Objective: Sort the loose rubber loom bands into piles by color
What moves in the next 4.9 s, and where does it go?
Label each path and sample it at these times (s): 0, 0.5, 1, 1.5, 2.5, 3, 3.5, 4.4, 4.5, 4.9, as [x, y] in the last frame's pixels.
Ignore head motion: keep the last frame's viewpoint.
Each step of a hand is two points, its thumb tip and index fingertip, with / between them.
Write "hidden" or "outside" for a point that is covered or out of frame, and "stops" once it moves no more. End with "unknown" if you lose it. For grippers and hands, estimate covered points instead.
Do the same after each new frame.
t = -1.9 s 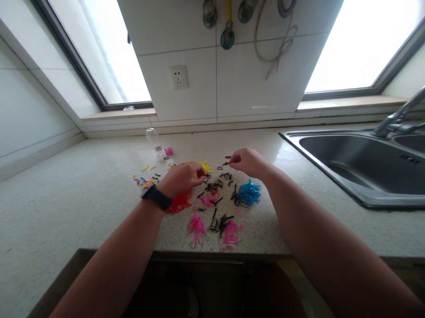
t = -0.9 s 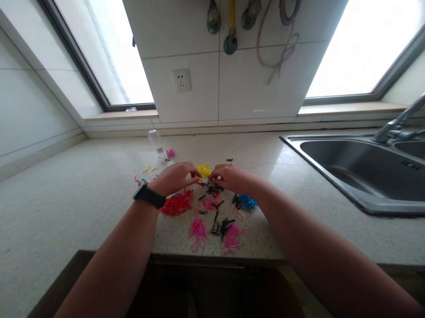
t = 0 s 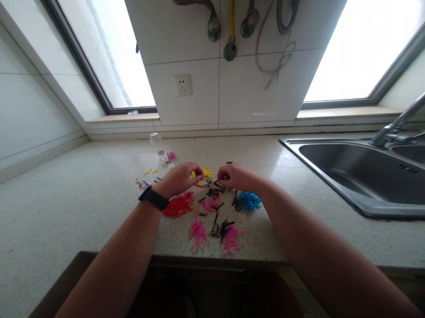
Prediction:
black loom band: [203, 177] [213, 165] [229, 170] [224, 172] [223, 173] [223, 173] [223, 172] hidden hidden hidden
red loom band: hidden hidden hidden hidden hidden hidden hidden [213, 194] [213, 193] [206, 186]
left hand: [203, 178]/[202, 177] [212, 166]/[210, 167] [225, 171]/[224, 170] [215, 178]/[216, 178] [214, 182]/[214, 181] [213, 182]/[214, 183] [212, 183]/[211, 184] [212, 199]/[215, 202] [212, 198]/[215, 202] [205, 187]/[206, 188]
right hand: [222, 183]/[219, 183] [222, 185]/[222, 187] [234, 168]/[234, 169] [229, 173]/[232, 176] [229, 172]/[231, 175] [227, 173]/[231, 175] [234, 172]/[236, 174] [222, 196]/[219, 198] [222, 196]/[218, 198] [221, 195]/[219, 195]

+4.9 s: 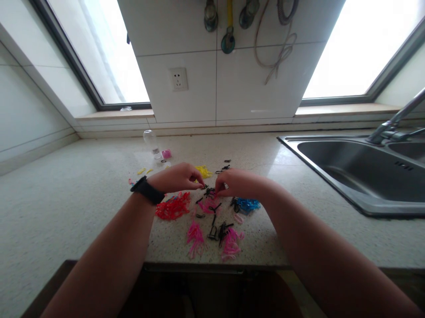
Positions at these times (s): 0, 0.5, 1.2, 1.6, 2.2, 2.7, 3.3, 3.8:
red loom band: [203, 186] [199, 185] [194, 186] [193, 185] hidden hidden hidden hidden
yellow loom band: hidden hidden hidden hidden hidden [193, 183] [198, 176] [200, 174]
left hand: [202, 187]/[204, 188] [200, 182]/[201, 183] [192, 186]/[194, 185] [190, 185]/[190, 184] [184, 185]/[185, 184] [190, 179]/[192, 176] [192, 176]/[192, 175] [200, 174]/[199, 174]
right hand: [219, 195]/[217, 195] [223, 195]/[222, 194] [216, 187]/[216, 185] [213, 187]/[214, 185] [204, 182]/[202, 181] [199, 189]/[195, 187] [203, 179]/[201, 176] [205, 176]/[204, 175]

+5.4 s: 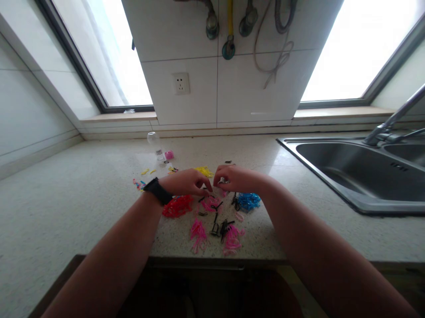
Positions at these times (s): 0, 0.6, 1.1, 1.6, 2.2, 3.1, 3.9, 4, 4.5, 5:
small tangle of black loom bands: hidden [213, 192] [212, 189] [222, 175] hidden hidden hidden hidden hidden hidden
left hand: [210, 196]/[212, 194] [208, 197]/[211, 198] [207, 195]/[207, 196] [206, 192]/[207, 192] [213, 203]/[219, 197] [214, 203]/[217, 203] [214, 211]/[214, 209] [213, 214]/[212, 211] [208, 209]/[208, 209] [206, 198]/[206, 198]
right hand: [220, 186]/[215, 188] [217, 196]/[215, 199] [217, 197]/[215, 198] [228, 179]/[228, 179] [225, 194]/[220, 195] [229, 207]/[227, 209] [225, 202]/[224, 200] [225, 212]/[224, 209] [224, 208]/[221, 210] [206, 217]/[202, 216]

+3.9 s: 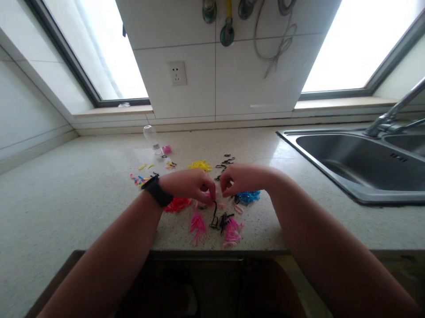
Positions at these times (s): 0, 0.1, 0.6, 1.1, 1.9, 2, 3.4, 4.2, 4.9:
black loom band: hidden hidden hidden hidden hidden hidden [197, 193] [198, 195] [215, 165]
left hand: [213, 205]/[213, 202] [213, 208]/[212, 204] [208, 203]/[208, 203] [206, 192]/[205, 191] [200, 184]/[197, 188] [200, 186]/[197, 191] [197, 191]/[196, 190] [195, 192]/[194, 192] [212, 167]/[211, 166]
right hand: [224, 195]/[224, 193] [224, 205]/[224, 202] [224, 201]/[221, 203] [206, 210]/[202, 209] [203, 201]/[205, 202] [204, 199]/[205, 199] [220, 213]/[213, 214] [222, 200]/[220, 200] [219, 166]/[218, 166]

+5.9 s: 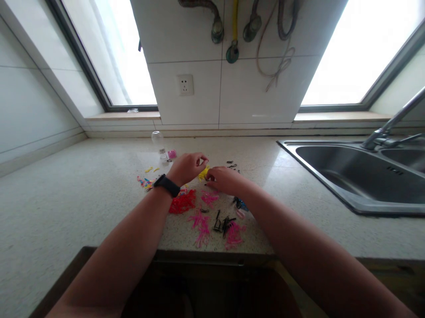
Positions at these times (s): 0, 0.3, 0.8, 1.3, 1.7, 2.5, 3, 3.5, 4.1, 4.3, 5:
bunch of black loom bands: [226, 224] [226, 224] [226, 224] [226, 224] [226, 224] [226, 224] [226, 224] [220, 227] [217, 226] [217, 206] [232, 172]
black loom band: [208, 183] [207, 181] [207, 179] [223, 172] hidden hidden hidden hidden hidden hidden hidden
left hand: [207, 163]/[206, 162] [207, 163]/[206, 163] [204, 173]/[202, 172] [205, 179]/[203, 176] [209, 194]/[207, 194] [207, 212]/[206, 212] [206, 202]/[208, 202] [206, 197]/[205, 196] [205, 194]/[204, 193] [206, 192]/[205, 192] [227, 170]/[223, 170]
right hand: [209, 184]/[207, 181] [209, 183]/[207, 180] [211, 181]/[210, 181] [228, 165]/[227, 166] [223, 191]/[221, 191] [233, 215]/[230, 219] [225, 225]/[217, 220] [222, 228]/[216, 226] [224, 222]/[222, 225] [224, 205]/[221, 206] [231, 165]/[231, 165]

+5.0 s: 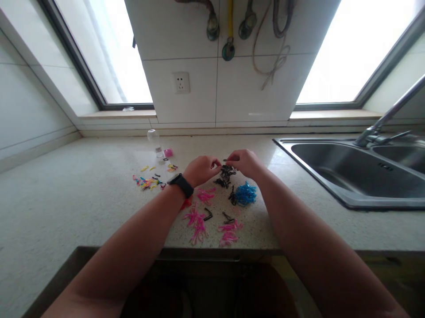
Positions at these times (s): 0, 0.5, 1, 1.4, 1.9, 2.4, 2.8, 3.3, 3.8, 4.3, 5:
bent black loom bands: [208, 215] [208, 215] [208, 215] [208, 215] [216, 189] hidden hidden hidden hidden hidden hidden
few black loom bands: [228, 218] [228, 218] [228, 218] [228, 218] [228, 218] [228, 218] [226, 218] [222, 214] [227, 177] hidden hidden
small clump of black loom bands: [232, 195] [232, 195] [232, 195] [232, 195] [232, 195] [232, 195] [232, 195] [232, 195] [232, 195] [229, 195] [221, 175]
left hand: [223, 167]/[220, 168] [221, 185]/[221, 185] [209, 173]/[209, 174] [202, 183]/[202, 183] [200, 193]/[201, 192] [200, 207]/[202, 198] [201, 219]/[204, 204] [202, 211]/[199, 196] [203, 202]/[198, 192] [203, 202]/[198, 192] [208, 190]/[197, 188]
right hand: [227, 163]/[227, 163] [229, 160]/[231, 162] [214, 188]/[213, 182] [211, 204]/[210, 201] [220, 190]/[219, 191] [225, 207]/[223, 203] [232, 220]/[225, 218] [234, 218]/[229, 216] [229, 180]/[227, 176] [227, 199]/[226, 196] [218, 176]/[221, 161]

